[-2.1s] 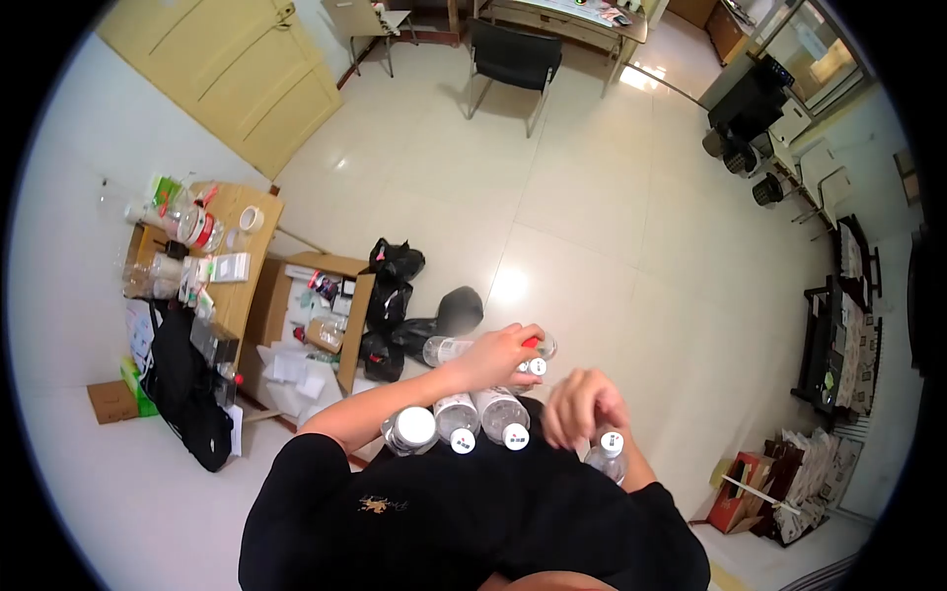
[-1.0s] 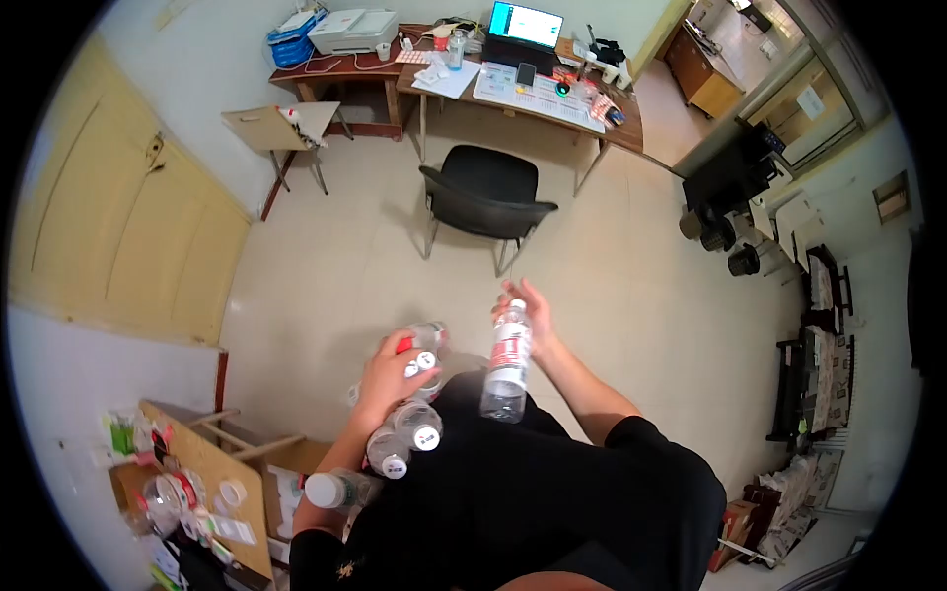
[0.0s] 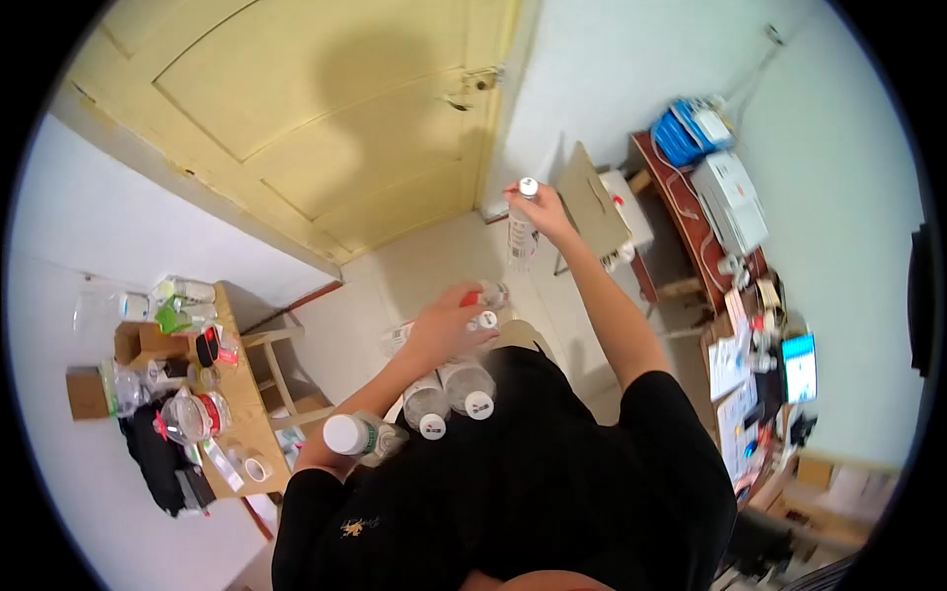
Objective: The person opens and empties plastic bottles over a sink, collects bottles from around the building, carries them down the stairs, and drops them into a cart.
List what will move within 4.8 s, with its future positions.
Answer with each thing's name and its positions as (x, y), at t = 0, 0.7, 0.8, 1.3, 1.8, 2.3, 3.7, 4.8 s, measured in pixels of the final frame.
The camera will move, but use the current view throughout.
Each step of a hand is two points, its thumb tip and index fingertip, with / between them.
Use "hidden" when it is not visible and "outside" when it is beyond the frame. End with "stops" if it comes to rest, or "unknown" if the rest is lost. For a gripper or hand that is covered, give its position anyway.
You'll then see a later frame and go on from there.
clear bottle with white cap and red-white label: (522, 226) (480, 141) (481, 150) (545, 268) (489, 312) (416, 401) (400, 31) outside
small clear bottle with red cap: (488, 295) (462, 203) (466, 222) (540, 331) (553, 384) (525, 432) (358, 19) outside
clear bottle with white cap and red-white label: (422, 334) (447, 267) (457, 289) (532, 397) (557, 449) (556, 483) (324, 40) outside
clear bottle with white cap and white label: (469, 386) (523, 255) (532, 272) (601, 381) (613, 421) (602, 442) (353, 38) outside
clear bottle with white cap and white label: (426, 403) (514, 299) (526, 319) (590, 422) (611, 459) (615, 471) (328, 51) outside
wide-capped bottle with green label: (364, 437) (513, 355) (527, 374) (586, 477) (616, 510) (640, 509) (292, 66) outside
yellow and dark red wooden door: (318, 111) (372, 67) (368, 66) (413, 121) (335, 291) (269, 333) hidden hidden
left hand: (494, 332)/(486, 312) (494, 215)/(474, 210) (500, 233)/(480, 230) (573, 343)/(555, 338) (585, 391)/(567, 388) (561, 427)/(541, 432) (363, 25)/(361, 23) outside
right hand: (507, 197)/(506, 192) (451, 130)/(451, 128) (454, 141)/(453, 138) (526, 276)/(515, 271) (460, 321)/(442, 314) (382, 419)/(364, 412) (394, 33)/(398, 27) outside

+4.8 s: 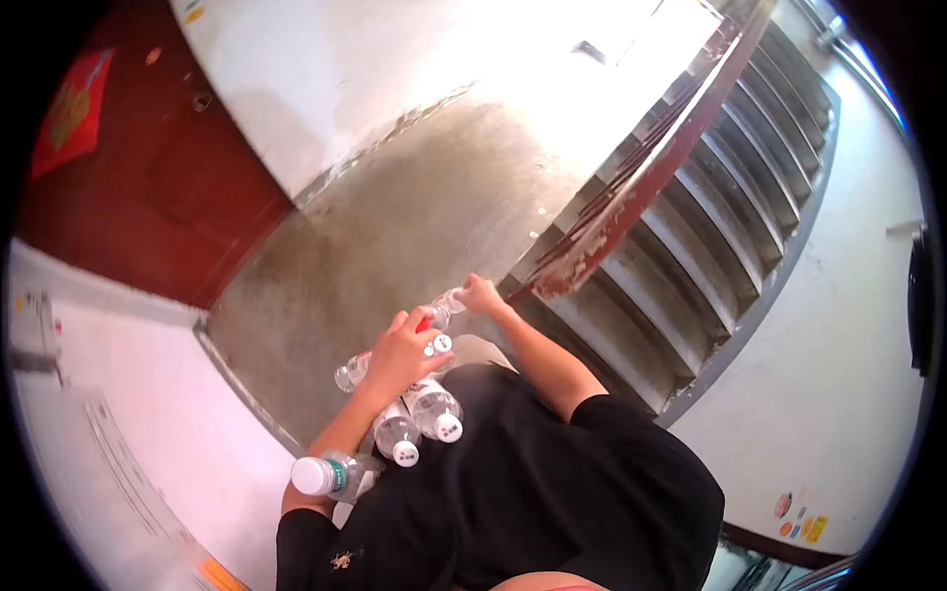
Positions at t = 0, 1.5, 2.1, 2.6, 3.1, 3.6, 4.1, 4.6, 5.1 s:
clear bottle with white cap and red-white label: (454, 300) (573, 99) (627, 99) (647, 110) (659, 112) (666, 137) (672, 139) hidden hidden
small clear bottle with red cap: (435, 318) (575, 26) (625, 38) (659, 62) (666, 65) (673, 70) (681, 77) (681, 76) (675, 108)
clear bottle with white cap and red-white label: (374, 365) (550, 31) (605, 40) (640, 63) (650, 68) (660, 76) (671, 83) stops
clear bottle with white cap and white label: (432, 408) (543, 42) (599, 42) (635, 63) (642, 64) (649, 68) (658, 75) stops
clear bottle with white cap and white label: (395, 430) (529, 34) (590, 35) (627, 56) (637, 59) (645, 64) (656, 72) (663, 75) (665, 76)
wide-capped bottle with green label: (336, 476) (509, 19) (577, 21) (617, 43) (630, 48) (641, 55) (655, 65) (668, 75) (669, 73)
left hand: (451, 357)/(441, 340) (560, 48)/(566, 46) (612, 51)/(617, 50) (644, 72)/(649, 72) (651, 73)/(656, 74) (657, 76)/(661, 78) (664, 82)/(669, 85) stops
right hand: (453, 294)/(465, 288) (572, 109)/(572, 113) (624, 105)/(624, 108) (645, 116)/(644, 119) (656, 116)/(654, 116) (663, 139)/(661, 141) (663, 139)/(663, 143) (666, 88)/(674, 90) (668, 118)/(673, 120)

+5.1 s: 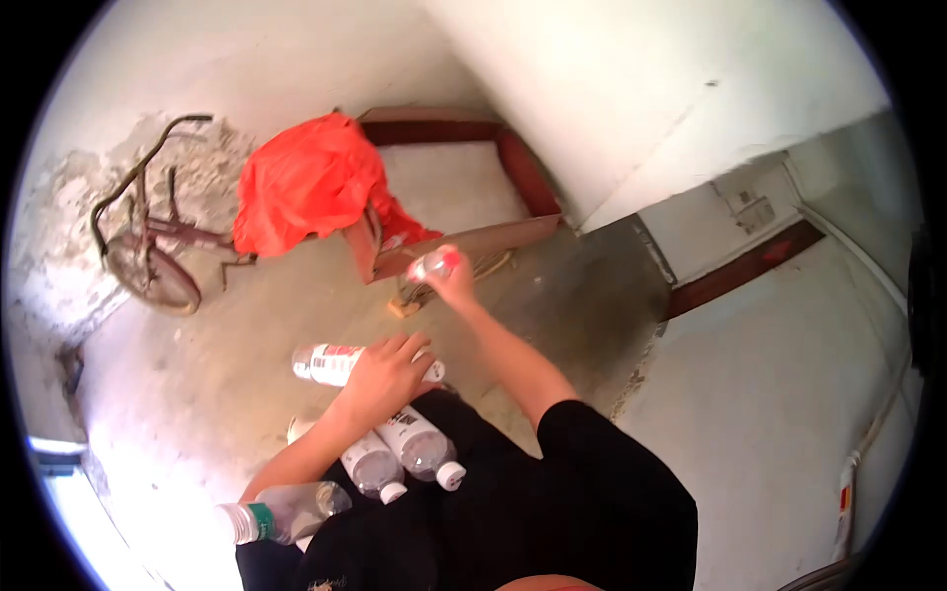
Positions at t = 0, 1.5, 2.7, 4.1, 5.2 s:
small clear bottle with red cap: (434, 267) (388, 193) stops
clear bottle with white cap and red-white label: (346, 365) (326, 346) (392, 195) stops
clear bottle with white cap and white label: (417, 443) (429, 427) (450, 336) (407, 204) (407, 204)
clear bottle with white cap and white label: (370, 464) (376, 449) (379, 454) (423, 256) hidden
wide-capped bottle with green label: (289, 513) (288, 500) (295, 521) (281, 537) (301, 473)
left hand: (432, 384)/(429, 361) (441, 363)/(439, 333) (416, 320)/(418, 292) (437, 349)/(444, 329) (423, 384)/(416, 378)
right hand: (424, 275)/(439, 251) (394, 359)/(378, 313) (456, 342)/(442, 319) (448, 250)/(447, 236) (281, 463)/(254, 424)

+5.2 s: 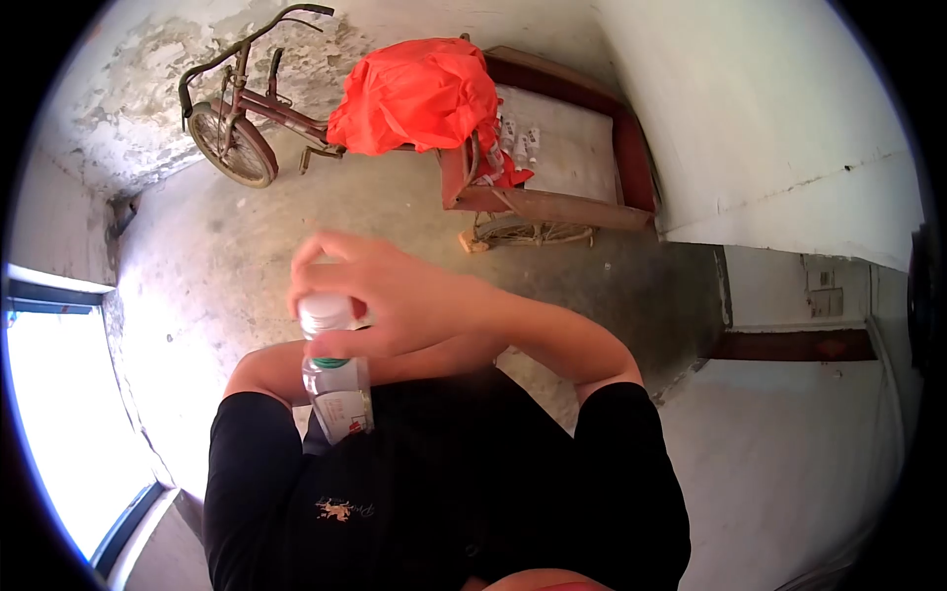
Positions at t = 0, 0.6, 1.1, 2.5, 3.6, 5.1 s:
wide-capped bottle with green label: (336, 372) (535, 177) hidden hidden hidden hidden
left hand: (473, 322)/(468, 315) (378, 297)/(368, 296) (573, 359)/(567, 353) (764, 338)/(761, 339) (797, 232)/(798, 236) (758, 85)/(753, 83)
right hand: (320, 357)/(305, 310) (551, 178)/(562, 178) (593, 380)/(588, 369) (758, 372)/(756, 371) (794, 257)/(793, 259) (758, 86)/(757, 85)

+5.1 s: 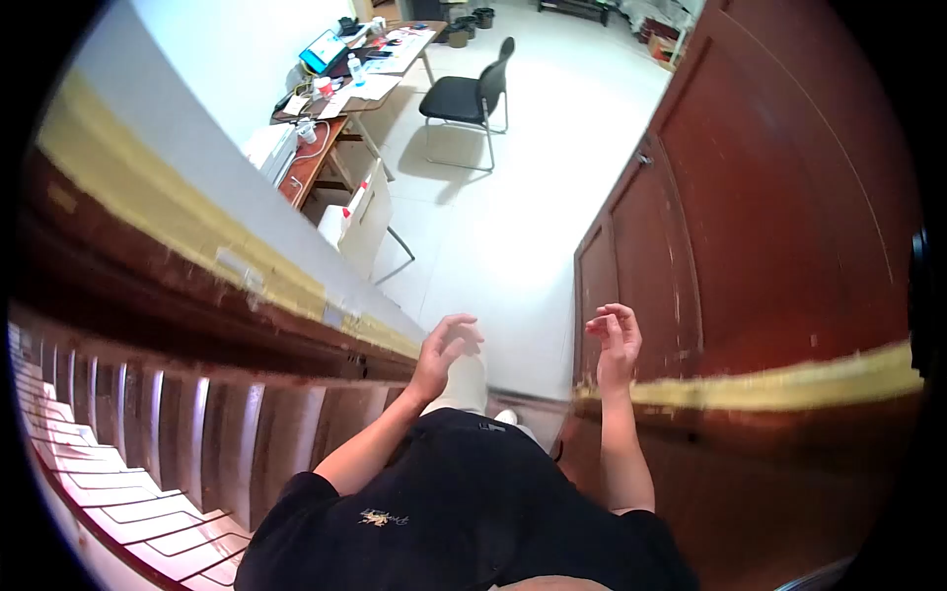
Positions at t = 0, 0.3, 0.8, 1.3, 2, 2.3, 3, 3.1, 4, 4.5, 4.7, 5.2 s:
yellow and dark red wooden door: (732, 236) (732, 236) (732, 236) (739, 283) (553, 204) (566, 266) (596, 324) (700, 243) stops
left hand: (464, 339)/(472, 319) (472, 205)/(480, 200) (494, 86)/(503, 86) (528, 30)/(536, 38) (559, 37)/(561, 50) (577, 56)/(577, 67) (597, 83)/(598, 95) (603, 83)/(604, 94) (666, 46)/(667, 54) (719, 57)/(720, 63) (733, 71)/(733, 76) (770, 93)/(770, 98)
right hand: (611, 314)/(605, 308) (600, 194)/(594, 190) (588, 125)/(592, 119) (607, 149)/(619, 152) (525, 134)/(541, 152) (505, 213)/(486, 236) (466, 299)/(443, 320) (502, 274)/(493, 294) (685, 105)/(679, 103) (741, 91)/(735, 92) (753, 109)/(746, 107) (772, 134)/(768, 136)

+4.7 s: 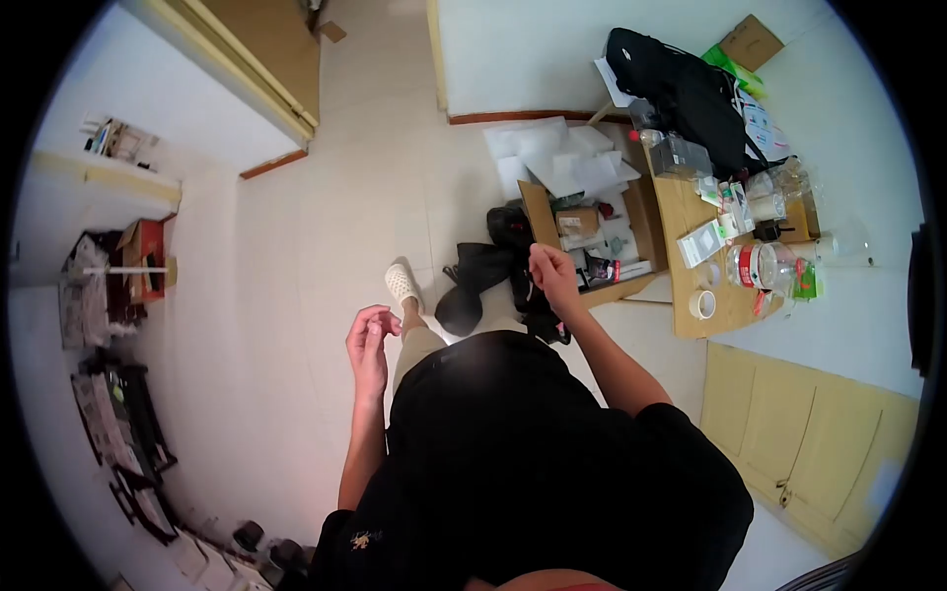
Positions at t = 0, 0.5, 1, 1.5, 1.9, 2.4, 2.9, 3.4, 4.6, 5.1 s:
red-capped bottle with red and blue label: (651, 139) (651, 139) (651, 139) (659, 132) (578, 123) (387, 127) (203, 362) (230, 518) outside outside
left hand: (373, 320)/(386, 309) (343, 117)/(358, 117) (423, 37)/(429, 45) (495, 3)/(499, 12) (518, 14)/(524, 23) (378, 119)/(396, 140) (195, 346)/(209, 378) (240, 528)/(247, 536) outside outside
right hand: (532, 246)/(532, 270) (532, 155)/(519, 159) (633, 134)/(623, 141) (644, 132)/(634, 129) (572, 135)/(564, 142) (378, 139)/(380, 151) (209, 337)/(214, 379) (230, 497)/(239, 515) outside outside

